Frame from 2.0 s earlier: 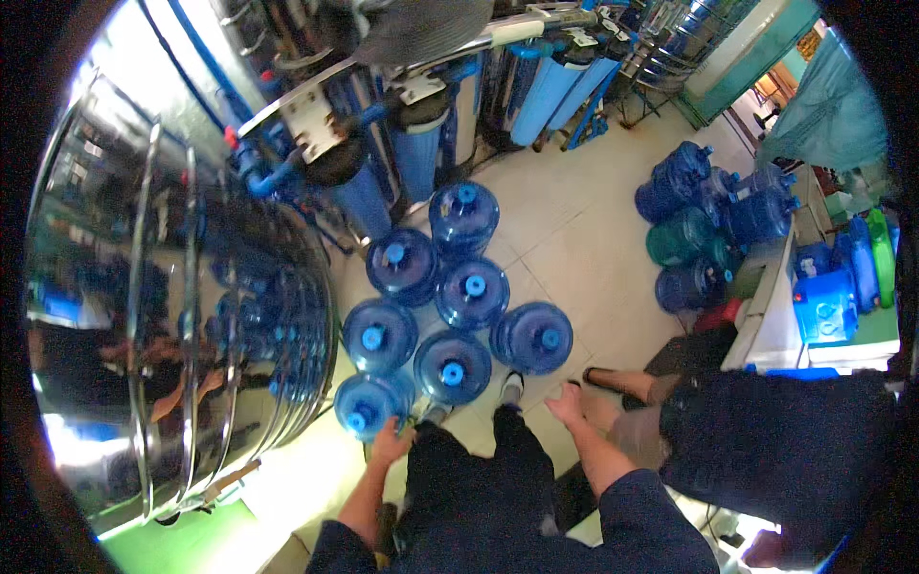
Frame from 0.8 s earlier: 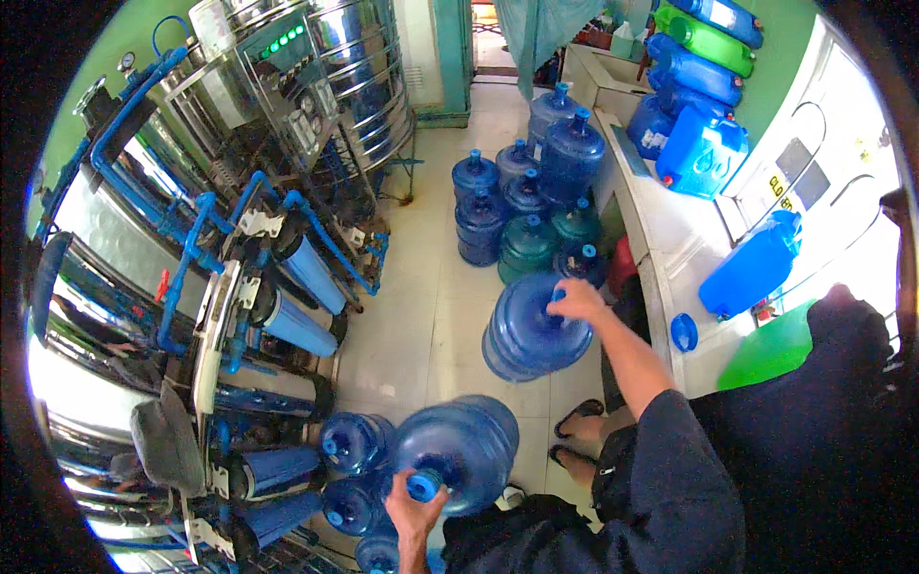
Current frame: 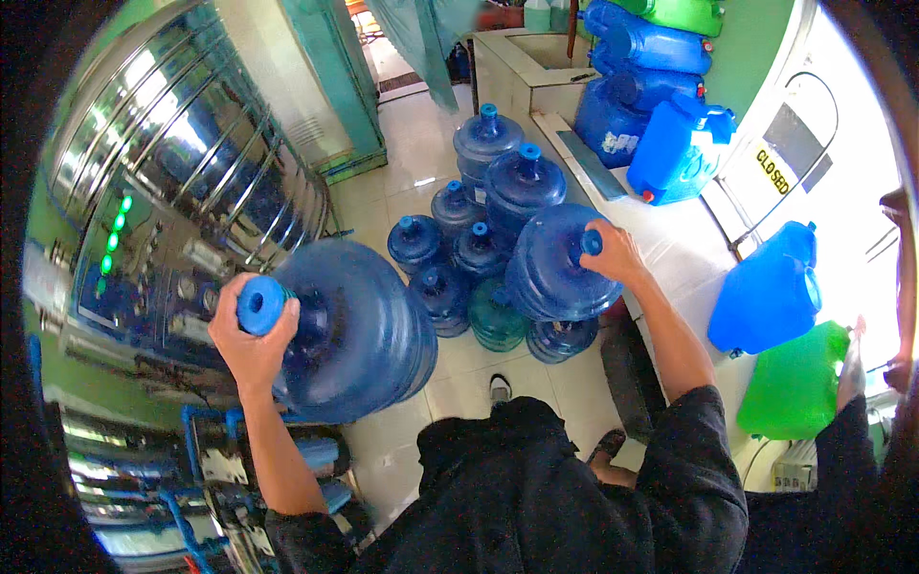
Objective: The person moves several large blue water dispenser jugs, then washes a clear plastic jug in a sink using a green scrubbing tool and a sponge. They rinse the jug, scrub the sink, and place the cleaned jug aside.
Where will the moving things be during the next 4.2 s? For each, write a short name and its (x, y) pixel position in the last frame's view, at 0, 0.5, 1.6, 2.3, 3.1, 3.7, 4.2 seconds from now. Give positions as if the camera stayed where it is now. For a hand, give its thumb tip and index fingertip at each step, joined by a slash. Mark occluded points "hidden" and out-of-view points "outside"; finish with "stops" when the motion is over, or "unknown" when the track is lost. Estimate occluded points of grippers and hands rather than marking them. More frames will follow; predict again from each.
large blue water jug: (349, 330) (407, 156) (430, 187) (444, 184) stops
large blue water jug: (473, 573) (473, 573) (473, 573) (472, 571) (496, 497) (459, 252) (478, 241)
left hand: (289, 302)/(257, 280) (386, 125)/(368, 111) (425, 151)/(415, 132) (430, 295)/(421, 283) (402, 314)/(400, 309) (417, 261)/(429, 279) (441, 243)/(448, 259)
right hand: (584, 257)/(590, 229) (565, 255)/(574, 231) (461, 424)/(468, 432) outside (481, 527)/(501, 526) (447, 251)/(467, 234) (460, 217)/(474, 197)

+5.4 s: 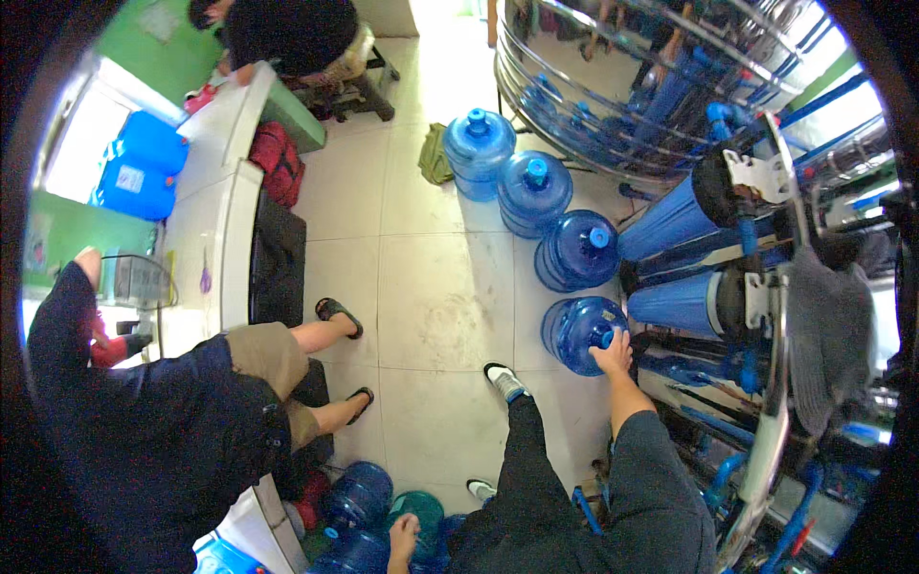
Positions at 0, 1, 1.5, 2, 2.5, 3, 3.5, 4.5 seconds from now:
large blue water jug: (584, 334) (439, 419) outside outside outside outside outside outside
large blue water jug: (577, 251) (575, 257) (512, 344) (418, 507) outside outside outside outside
left hand: (413, 518)/(412, 517) (455, 438)/(431, 420) outside outside outside outside outside (497, 573)/(500, 568)
right hand: (594, 352)/(620, 327) (584, 260)/(593, 237) (529, 336)/(519, 314) (390, 510)/(366, 495) outside outside outside (461, 551)/(445, 536)

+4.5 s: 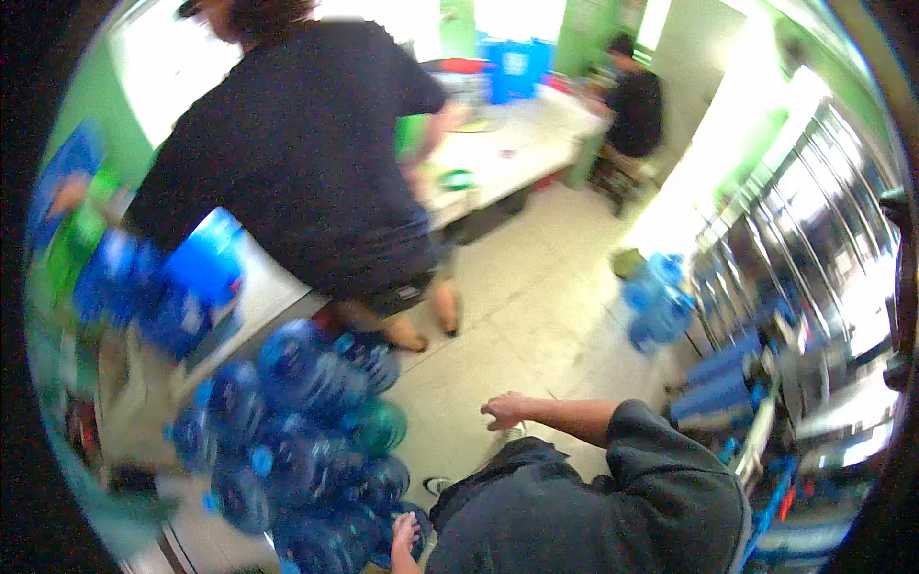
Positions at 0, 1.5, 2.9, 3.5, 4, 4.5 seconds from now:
large blue water jug: (662, 321) (662, 321) (664, 325) (658, 334) (639, 277) (569, 289)
large blue water jug: (650, 281) (650, 281) (650, 281) (629, 272) (583, 284) (578, 383)
left hand: (412, 511)/(411, 513) (644, 242)/(634, 245) (672, 264)/(680, 246) (647, 255)/(639, 243) (625, 261)/(604, 262) (609, 347)/(608, 379)
right hand: (490, 431)/(485, 413) (677, 316)/(674, 320) (670, 309)/(679, 312) (672, 320)/(671, 317) (629, 263)/(618, 258) (597, 267)/(581, 263)

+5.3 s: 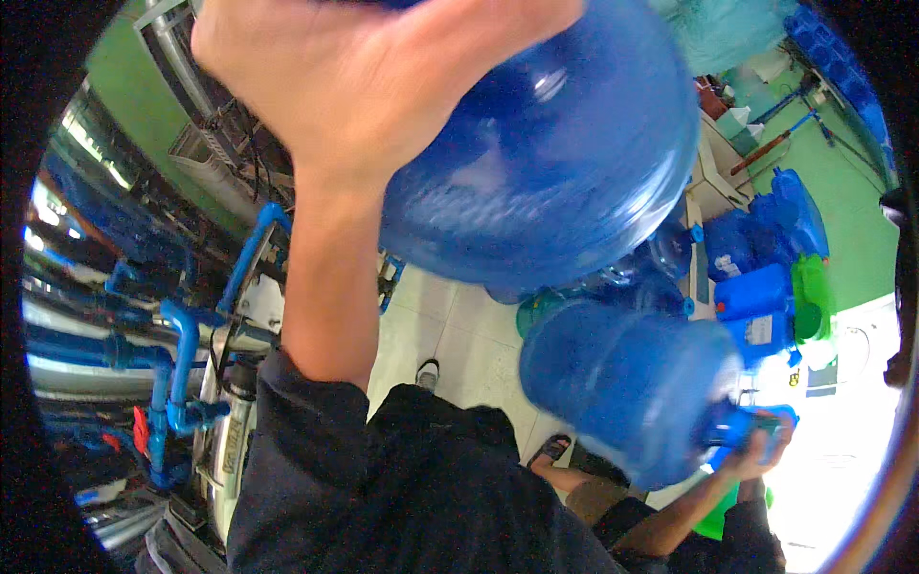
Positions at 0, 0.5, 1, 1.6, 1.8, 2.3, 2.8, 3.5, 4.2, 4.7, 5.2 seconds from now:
large blue water jug: (632, 387) (747, 234) (723, 168) (707, 152) (709, 153) (711, 179) (713, 182) (705, 196) (701, 176) (700, 176) (697, 185)
large blue water jug: (531, 143) (548, 4) outside outside outside (589, 12) (598, 39) (596, 39) (619, 52) (644, 72) (665, 58)
left hand: outside outside outside outside outside outside (593, 16)/(583, 2) (592, 15)/(585, 3) (625, 36)/(622, 21) (654, 65)/(654, 54) (673, 44)/(672, 35)
right hand: (763, 430)/(780, 414) (868, 264)/(872, 263) (805, 152)/(816, 158) (764, 122)/(778, 129) (766, 120)/(782, 130) (788, 148)/(795, 157) (788, 148)/(795, 156) (771, 165)/(779, 173) (745, 141)/(760, 146) (745, 140)/(761, 145) (744, 144)/(759, 154)

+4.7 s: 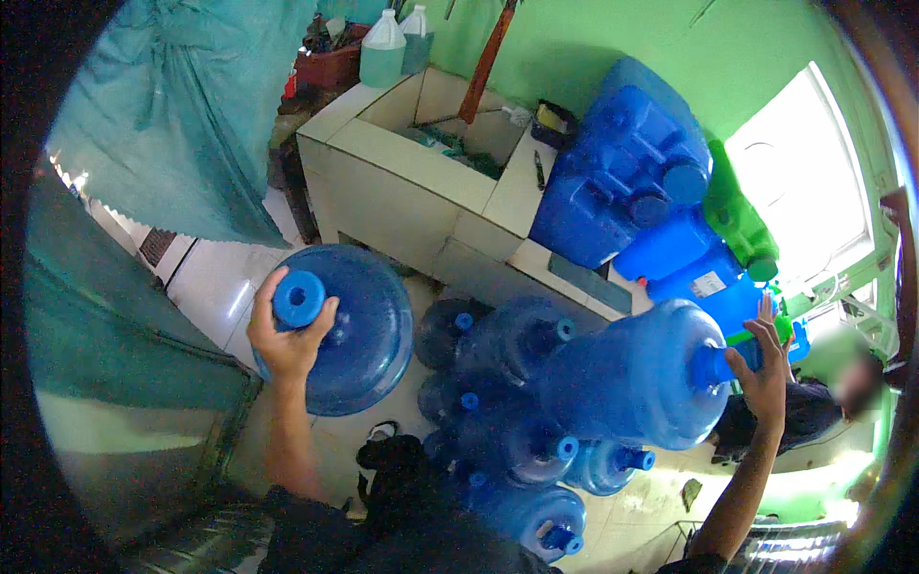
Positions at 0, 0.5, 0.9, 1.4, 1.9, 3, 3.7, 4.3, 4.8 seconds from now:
large blue water jug: (639, 376) (638, 377) (637, 337) stops
large blue water jug: (336, 329) (301, 233) (330, 261) (370, 329) (390, 419) (403, 421) stops
round green basin: hidden hidden hidden hidden hidden hidden (367, 322) (372, 261) (372, 261)
clear plastic jug with label: (448, 143) (448, 143) (448, 143) (448, 143) (448, 143) (448, 143) (448, 143) (448, 143) (428, 144)
left hand: (328, 300)/(283, 270) (262, 174)/(228, 148) (342, 259)/(338, 225) (352, 336)/(373, 311) (376, 215)/(403, 196) (382, 186)/(404, 178) (387, 183)/(408, 176) (402, 182)/(420, 171) (370, 133)/(377, 124)
right hand: (732, 354)/(751, 325) (727, 352)/(744, 329) (586, 365)/(615, 345) (346, 334)/(375, 321) (382, 425)/(402, 449) (390, 292)/(387, 289) (351, 335)/(363, 347) (432, 226)/(453, 215) (445, 163)/(460, 159)

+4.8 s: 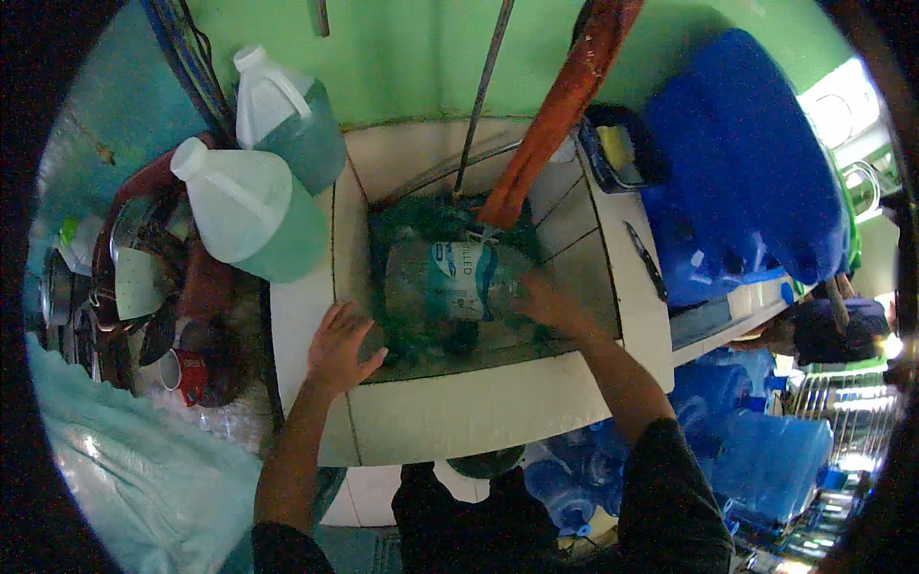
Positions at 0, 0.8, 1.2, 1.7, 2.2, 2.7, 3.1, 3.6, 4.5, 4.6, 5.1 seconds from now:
clear plastic jug with label: (457, 280) (444, 270) (449, 279) (447, 274) (457, 266) (446, 257) (450, 258) (481, 269) (487, 286) stops
small light blue cap: hidden hidden hidden (483, 248) (480, 252) (631, 286) (642, 286) stops
orange cloth-wrapped hose: (557, 115) (557, 115) (557, 115) (557, 115) (557, 115) (557, 115) (579, 59) (574, 43) (588, 35) stops
yellow sponge: (616, 146) (616, 146) (616, 146) (616, 146) (616, 146) (616, 146) (616, 146) (616, 146) (610, 163) (623, 162) (494, 302)
left hand: (380, 352)/(370, 322) (368, 353)/(363, 329) (381, 359)/(370, 331) (479, 305)/(437, 249) (497, 269)/(468, 226) (467, 254)/(437, 214) (463, 256)/(435, 211) (505, 234)/(488, 204) (509, 281)/(488, 245) (509, 279)/(489, 244) (501, 309)/(486, 259)
right hand: (510, 311)/(517, 280) (533, 342)/(538, 322) (524, 333)/(535, 317) (473, 262)/(498, 238) (488, 267)/(478, 238) (624, 297)/(637, 276) (476, 208)/(482, 195) (438, 216)/(443, 188) (593, 152)/(593, 143) (608, 147)/(603, 146) (486, 295)/(474, 261)

